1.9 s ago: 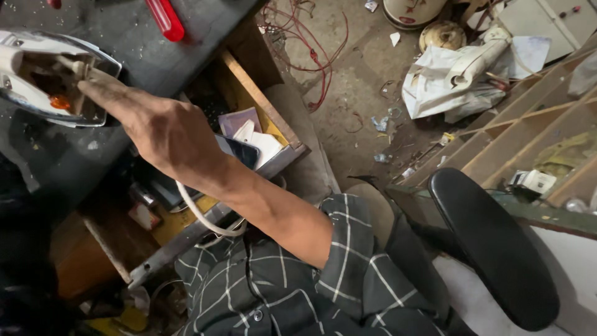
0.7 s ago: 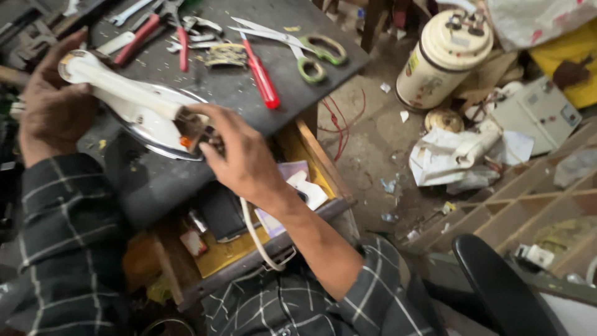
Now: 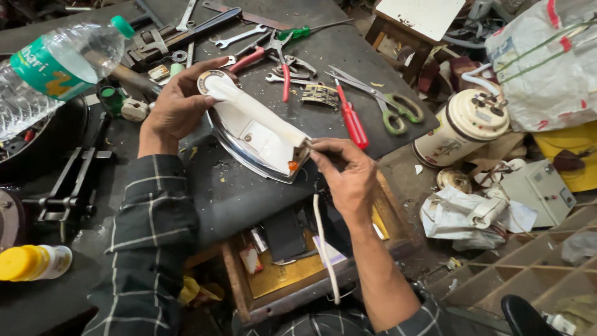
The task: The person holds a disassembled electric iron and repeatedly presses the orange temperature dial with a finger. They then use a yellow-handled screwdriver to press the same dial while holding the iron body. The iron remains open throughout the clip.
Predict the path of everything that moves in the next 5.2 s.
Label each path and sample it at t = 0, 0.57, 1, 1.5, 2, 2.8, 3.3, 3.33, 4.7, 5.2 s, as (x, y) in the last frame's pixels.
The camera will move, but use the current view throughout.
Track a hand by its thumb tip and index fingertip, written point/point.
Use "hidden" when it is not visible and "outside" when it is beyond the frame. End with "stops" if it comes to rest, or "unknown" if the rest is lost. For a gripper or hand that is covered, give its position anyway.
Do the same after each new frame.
white electric iron with cord: (257, 133) (234, 135) (224, 141) (215, 145) (216, 151) (213, 162) (218, 165) (218, 165) (233, 167) (236, 165)
white iron dial cover: (218, 86) (196, 85) (179, 85) (172, 90) (173, 95) (172, 115) (178, 120) (177, 120) (197, 124) (201, 123)
left hand: (213, 104)/(223, 60) (191, 104)/(203, 59) (172, 102)/(189, 55) (166, 102)/(183, 64) (162, 106)/(185, 79) (165, 131)/(186, 89) (172, 140)/(184, 86) (172, 139)/(184, 86) (192, 142)/(210, 84) (199, 141)/(210, 81)
right hand: (313, 154)/(315, 144) (293, 158)/(301, 147) (288, 163)/(297, 154) (278, 168)/(291, 160) (277, 173)/(290, 165) (276, 182)/(289, 175) (277, 187)/(289, 180) (276, 187)/(289, 180) (290, 186)/(300, 179) (292, 186)/(303, 177)

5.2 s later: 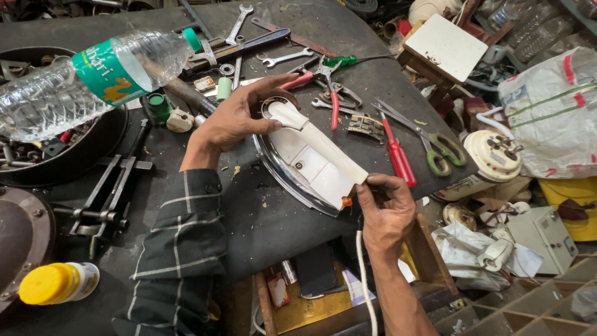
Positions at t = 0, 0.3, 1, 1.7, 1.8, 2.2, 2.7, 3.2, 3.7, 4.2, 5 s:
left hand: (279, 132)/(298, 74) (284, 133)/(297, 75) (286, 134)/(303, 75) (291, 127)/(293, 61) (290, 128)/(294, 61) (290, 131)/(299, 65) (273, 111)/(289, 55) (267, 113)/(293, 54) (277, 123)/(292, 56) (286, 122)/(293, 61) (277, 133)/(288, 57)

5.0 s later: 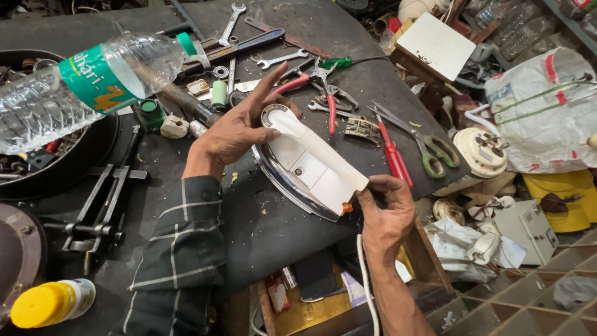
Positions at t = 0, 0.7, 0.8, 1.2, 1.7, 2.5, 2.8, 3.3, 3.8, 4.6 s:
white electric iron with cord: (309, 166) (307, 168) (303, 164) (281, 151) (269, 134) (266, 130) (270, 134) (268, 136) (261, 135) (319, 164)
white iron dial cover: (282, 119) (280, 119) (274, 113) (249, 95) (239, 84) (232, 79) (234, 83) (235, 83) (231, 80) (292, 110)
left hand: (276, 144)/(286, 65) (292, 148)/(295, 73) (287, 144)/(285, 67) (263, 116)/(265, 59) (256, 95)/(250, 53) (249, 89)/(251, 58) (251, 93)/(252, 63) (253, 95)/(253, 66) (245, 93)/(251, 81) (301, 125)/(304, 85)
right hand: (356, 188)/(373, 179) (355, 181)/(361, 169) (353, 175)/(358, 161) (314, 147)/(312, 128) (295, 112)/(285, 91) (408, 98)/(404, 78) (398, 167)/(411, 143) (390, 172)/(400, 147) (421, 203)/(423, 189) (347, 226)/(367, 171)

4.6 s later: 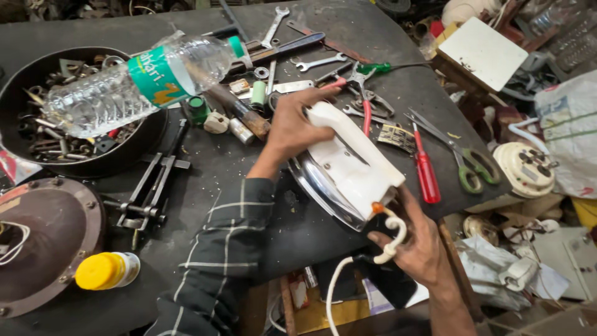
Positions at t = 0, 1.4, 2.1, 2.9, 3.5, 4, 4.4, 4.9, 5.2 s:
white electric iron with cord: (345, 170) (336, 181) (340, 193) (341, 192) (341, 191) (343, 189) (345, 186) stops
white iron dial cover: (322, 114) (316, 130) (313, 147) (315, 146) (316, 145) (317, 143) (319, 139) (319, 137) (314, 128)
left hand: (330, 130)/(336, 90) (320, 126)/(327, 80) (322, 149)/(342, 106) (324, 148)/(340, 104) (325, 148)/(345, 108) (326, 146)/(347, 108) (328, 144)/(347, 98) (325, 167)/(352, 105) (316, 155)/(340, 96)
right hand: (368, 235)/(395, 182) (379, 212)/(382, 208) (393, 219)/(396, 211) (392, 218)/(399, 208) (396, 215)/(397, 209) (399, 215)/(405, 206) (403, 211)/(411, 203) stops

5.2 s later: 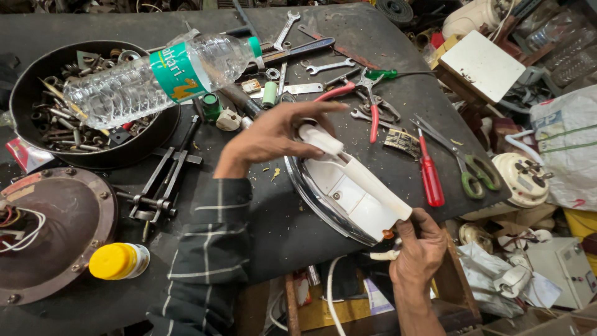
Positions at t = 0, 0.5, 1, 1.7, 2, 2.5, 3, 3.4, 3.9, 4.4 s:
white iron dial cover: (319, 138) (315, 135) (315, 134) (313, 139) (313, 147) (313, 147) (312, 147) (310, 148) (311, 152) (318, 153)
left hand: (320, 164)/(346, 108) (318, 155)/(339, 100) (314, 151)/(339, 105) (314, 159)/(340, 110) (325, 166)/(345, 118) (328, 163)/(341, 113) (327, 164)/(342, 114) (325, 165)/(338, 114) (324, 170)/(341, 118) (331, 171)/(348, 120)
right hand: (401, 219)/(409, 211) (400, 221)/(407, 212) (400, 222)/(408, 214) (398, 224)/(404, 217) (397, 224)/(401, 217) (396, 227)/(400, 218) (395, 226)/(402, 214) (393, 226)/(399, 215) (396, 228)/(399, 220) (402, 229)/(405, 223)

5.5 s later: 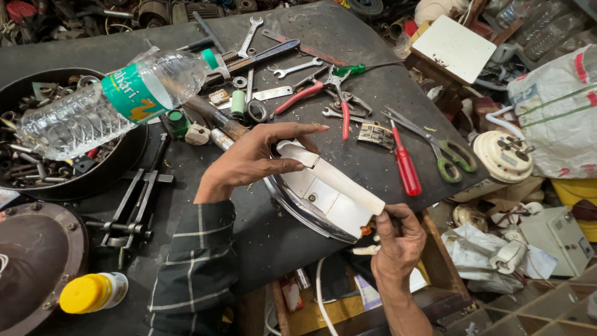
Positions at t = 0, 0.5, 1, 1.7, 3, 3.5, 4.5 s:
left hand: (303, 172)/(327, 127) (307, 177)/(333, 127) (305, 149)/(320, 105) (304, 151)/(318, 111) (311, 169)/(328, 125) (312, 164)/(327, 118) (315, 166)/(330, 132)

